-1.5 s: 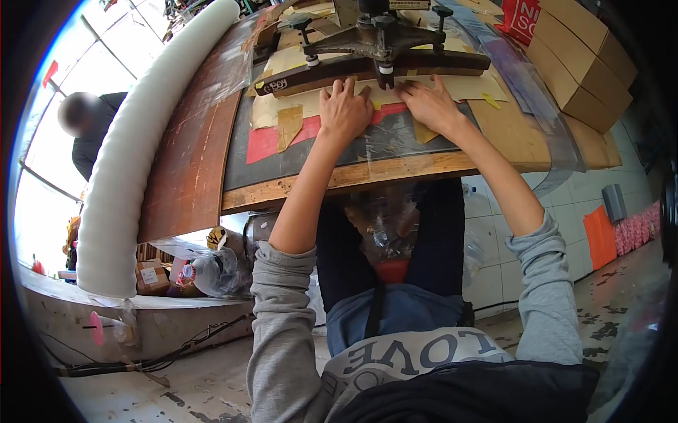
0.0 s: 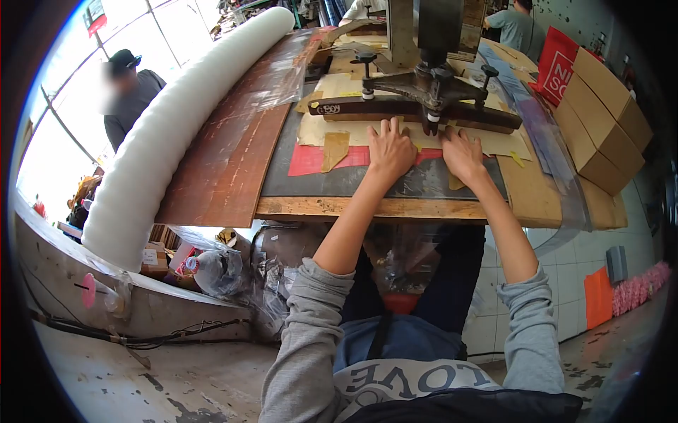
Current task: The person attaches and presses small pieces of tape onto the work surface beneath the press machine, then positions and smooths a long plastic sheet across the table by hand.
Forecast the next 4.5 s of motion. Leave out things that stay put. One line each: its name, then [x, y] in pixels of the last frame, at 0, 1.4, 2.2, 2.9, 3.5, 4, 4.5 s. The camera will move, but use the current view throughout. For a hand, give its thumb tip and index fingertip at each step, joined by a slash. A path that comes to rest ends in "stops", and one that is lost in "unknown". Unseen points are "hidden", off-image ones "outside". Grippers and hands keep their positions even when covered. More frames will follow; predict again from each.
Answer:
left hand: [409, 143]/[403, 132] [422, 148]/[415, 129] [422, 149]/[413, 132] [423, 147]/[413, 132] [422, 155]/[409, 134] stops
right hand: [448, 146]/[441, 135] [435, 154]/[441, 138] [437, 153]/[440, 136] [438, 151]/[442, 135] [432, 159]/[443, 138] [431, 154]/[442, 135] [436, 153]/[442, 138]

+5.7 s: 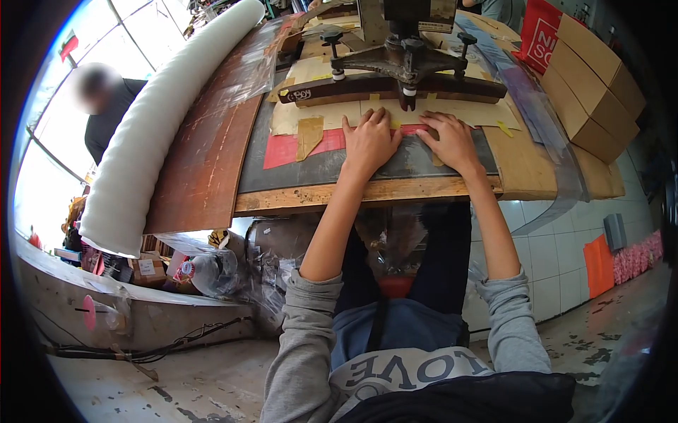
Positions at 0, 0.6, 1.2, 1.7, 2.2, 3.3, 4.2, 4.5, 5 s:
clear plastic sleeve: [409, 164] [410, 165] [411, 167] [407, 170] [410, 176] [403, 194] [406, 196] stops
left hand: [400, 131]/[386, 112] [394, 130]/[386, 115] [394, 130]/[385, 115] [390, 169]/[381, 138] [402, 203]/[394, 149] [380, 207]/[400, 157] [374, 199]/[396, 160] [375, 198]/[395, 160] [386, 187]/[393, 161]
right hand: [419, 132]/[423, 119] [419, 132]/[423, 120] [424, 128]/[422, 119] [426, 128]/[422, 119] [426, 128]/[423, 118] [439, 172]/[438, 159] [441, 170]/[438, 159] [427, 186]/[438, 159] [432, 202]/[433, 160]

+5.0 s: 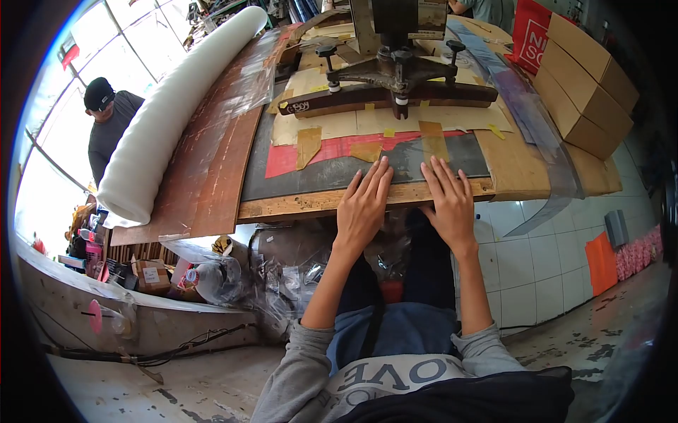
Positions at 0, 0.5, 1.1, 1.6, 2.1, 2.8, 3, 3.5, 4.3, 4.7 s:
clear plastic sleeve: [403, 204] [402, 206] [402, 208] [405, 207] [405, 207] [406, 207] [406, 207] [405, 208] [394, 188] [401, 213]

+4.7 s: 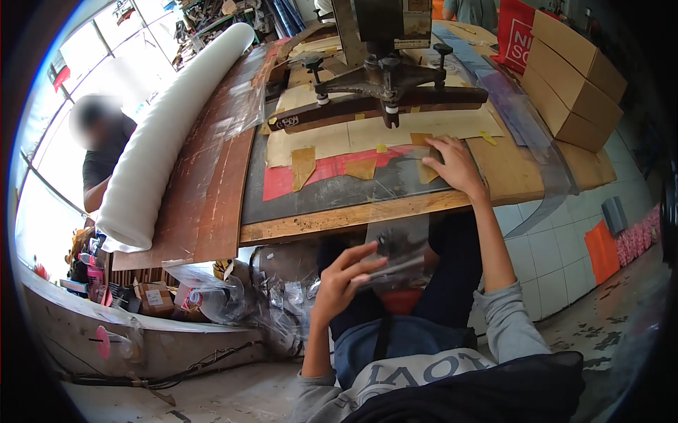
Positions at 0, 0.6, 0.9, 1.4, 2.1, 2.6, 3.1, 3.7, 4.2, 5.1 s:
clear plastic sleeve: [398, 227] [385, 219] [347, 220] [222, 220] [206, 160] [211, 155] [222, 144] [227, 120] hidden hidden
long translucent plastic strip: [543, 148] [543, 148] [543, 148] [543, 148] [543, 148] [543, 148] [543, 148] [543, 148] [549, 161] [514, 136]
left hand: [373, 275]/[382, 256] [343, 290]/[362, 267] [365, 327]/[374, 311] [231, 358]/[228, 343] [183, 198]/[190, 183] [184, 194]/[188, 182] [210, 156]/[205, 146] [221, 128]/[216, 121] [149, 106]/[146, 104] [460, 143]/[464, 133]
right hand: [428, 155]/[430, 140] [388, 129]/[391, 133] [314, 91]/[320, 97] [231, 67]/[233, 76] [287, 103]/[286, 101] [332, 141]/[325, 134] [519, 157]/[518, 152] [581, 176]/[594, 182] [589, 190]/[586, 183] [462, 139]/[468, 135]

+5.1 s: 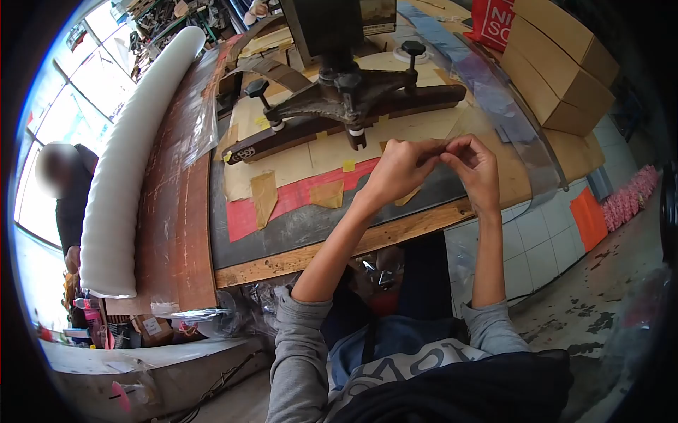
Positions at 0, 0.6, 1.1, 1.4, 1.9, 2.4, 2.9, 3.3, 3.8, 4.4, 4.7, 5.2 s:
long translucent plastic strip: [498, 132] [490, 139] [496, 130] [487, 118] [501, 152] [506, 161] [525, 167] [528, 173] [527, 174] [523, 164] [482, 180] [397, 215]
left hand: [439, 161]/[444, 147] [423, 165]/[422, 163] [423, 159]/[419, 153] [410, 137]/[410, 135] [418, 148]/[418, 143] [464, 224]/[469, 206] [480, 217]/[482, 206] [471, 257]/[480, 243] [491, 243]/[498, 223] [508, 218]/[506, 206] [447, 187]/[447, 180] [340, 259]/[349, 245]
right hand: [442, 155]/[448, 149] [426, 170]/[431, 156] [463, 150]/[462, 144] [535, 154]/[546, 156] [541, 163]/[544, 164] [541, 158]/[543, 157] [560, 193]/[565, 191] [528, 213]/[534, 206] [505, 232]/[513, 223] [517, 228]/[530, 219] [495, 225]/[501, 207] [434, 204]/[424, 166]

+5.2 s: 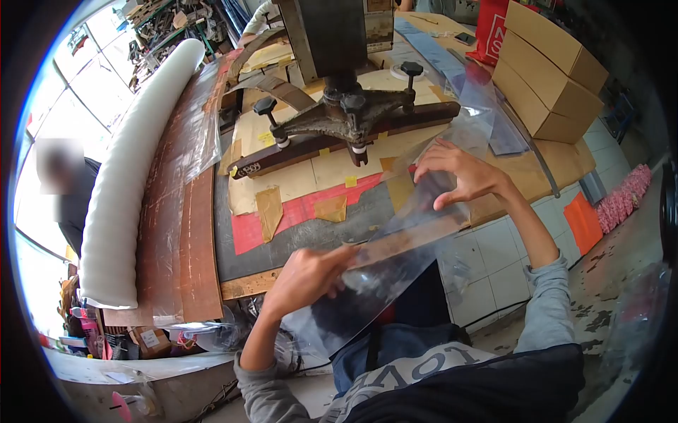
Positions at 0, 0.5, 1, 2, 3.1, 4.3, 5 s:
long translucent plastic strip: [397, 227] [344, 224] [334, 220] [358, 225] [360, 227] [359, 232] [355, 233]
left hand: [347, 269]/[355, 255] [228, 285]/[235, 279] [182, 271]/[186, 269] [332, 223]/[329, 201] [347, 220]/[351, 197] [294, 249]/[271, 233] [244, 269]/[227, 255]
right hand: [433, 216]/[423, 181] [414, 178]/[414, 152] [463, 140]/[466, 121] [378, 213]/[378, 192] [375, 209]/[371, 194] [375, 206]/[373, 202] [264, 247]/[259, 239]

